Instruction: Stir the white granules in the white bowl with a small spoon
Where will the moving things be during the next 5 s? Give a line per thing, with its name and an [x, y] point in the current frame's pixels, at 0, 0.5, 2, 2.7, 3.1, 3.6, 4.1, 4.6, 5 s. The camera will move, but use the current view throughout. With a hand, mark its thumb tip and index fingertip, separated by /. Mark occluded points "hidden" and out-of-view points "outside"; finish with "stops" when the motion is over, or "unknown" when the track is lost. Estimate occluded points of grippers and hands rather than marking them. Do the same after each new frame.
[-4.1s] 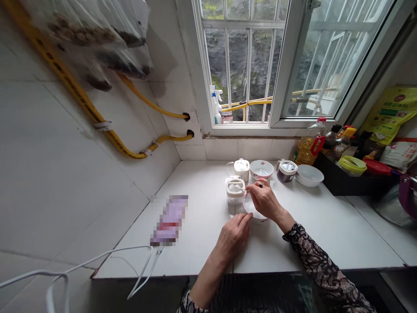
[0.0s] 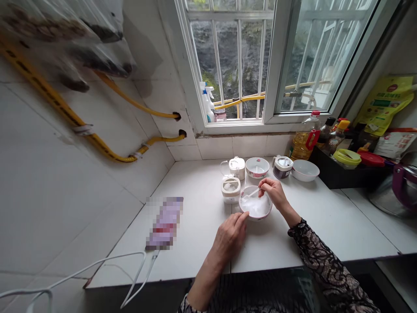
small white plastic spoon: [253, 193] [253, 189] [253, 196] [254, 194] [256, 193] [255, 186] [238, 186] [253, 194] [252, 196]
right hand: [261, 186]/[259, 187] [264, 183]/[262, 184] [260, 189]/[257, 191] [263, 185]/[261, 187] [264, 187]/[261, 190] [266, 180]/[264, 181] [247, 187]/[242, 190] [262, 188]/[259, 190] [259, 189]/[257, 191]

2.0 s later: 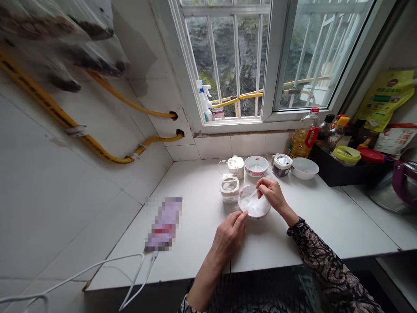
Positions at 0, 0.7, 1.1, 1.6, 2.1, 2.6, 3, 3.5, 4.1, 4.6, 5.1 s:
small white plastic spoon: [252, 195] [253, 193] [256, 192] [254, 185] [237, 185] [252, 193] [251, 195] [252, 193] [252, 192] [245, 179] [237, 185]
right hand: [259, 188]/[256, 190] [262, 184]/[260, 186] [263, 186]/[260, 189] [265, 178]/[263, 180] [246, 187]/[241, 189] [261, 187]/[258, 189] [258, 188]/[256, 190] [259, 186]/[257, 187] [260, 185]/[258, 187] [256, 177]/[255, 177] [249, 188]/[243, 190]

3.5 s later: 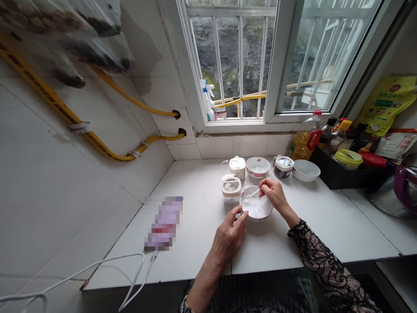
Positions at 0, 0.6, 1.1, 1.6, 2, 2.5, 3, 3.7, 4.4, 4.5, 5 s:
small white plastic spoon: [253, 194] [254, 193] [247, 180] [239, 186] [240, 189] [245, 184] [250, 195] [251, 196] [254, 190] [252, 184] [242, 183]
right hand: [261, 187]/[259, 189] [262, 187]/[259, 188] [259, 178]/[257, 178] [251, 189]/[246, 190] [253, 194]/[248, 194] [260, 187]/[255, 188] [257, 192]/[253, 196] [259, 191]/[256, 194] [266, 184]/[263, 184] [264, 181]/[262, 181] [255, 185]/[250, 187]

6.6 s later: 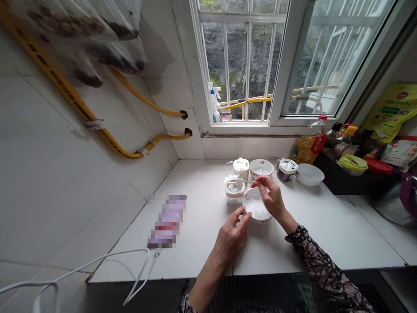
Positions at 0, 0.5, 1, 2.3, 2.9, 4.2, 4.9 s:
small white plastic spoon: [247, 182] [258, 190] [254, 196] [242, 189] [256, 198] [256, 196] [247, 181]
right hand: [257, 183]/[255, 183] [267, 188]/[263, 190] [261, 192]/[258, 194] [252, 189]/[247, 191] [262, 193]/[260, 196] [264, 190]/[261, 192] [258, 181]/[255, 182]

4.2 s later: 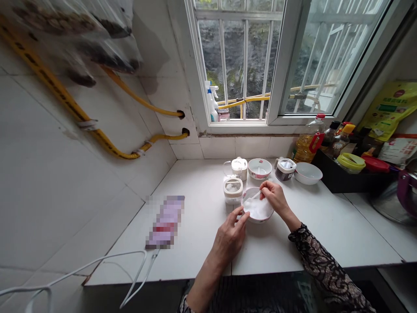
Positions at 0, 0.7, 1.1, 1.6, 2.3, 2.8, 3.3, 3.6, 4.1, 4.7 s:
small white plastic spoon: [254, 196] [245, 180] [252, 187] [254, 195] [257, 191] [241, 187] [257, 190] [253, 195] [254, 195] [256, 193]
right hand: [263, 189]/[260, 191] [256, 181]/[253, 181] [263, 185]/[259, 187] [261, 191]/[258, 191] [267, 186]/[264, 186] [250, 187]/[245, 190] [267, 187]/[263, 189] [260, 190]/[256, 193] [262, 190]/[259, 192] [266, 187]/[264, 187]

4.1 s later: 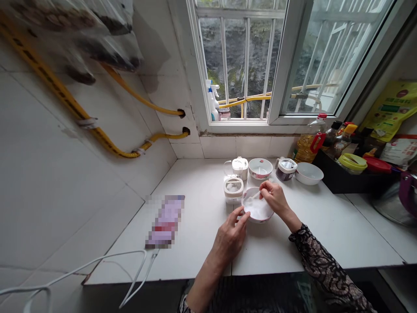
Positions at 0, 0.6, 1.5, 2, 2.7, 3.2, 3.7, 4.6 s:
small white plastic spoon: [255, 195] [257, 193] [251, 184] [253, 198] [258, 193] [256, 185] [239, 183] [254, 198]
right hand: [263, 190]/[260, 192] [267, 187]/[265, 187] [263, 183]/[258, 185] [261, 192]/[258, 195] [267, 185]/[266, 187] [266, 181]/[266, 182] [254, 191]/[244, 188] [263, 190]/[261, 193]

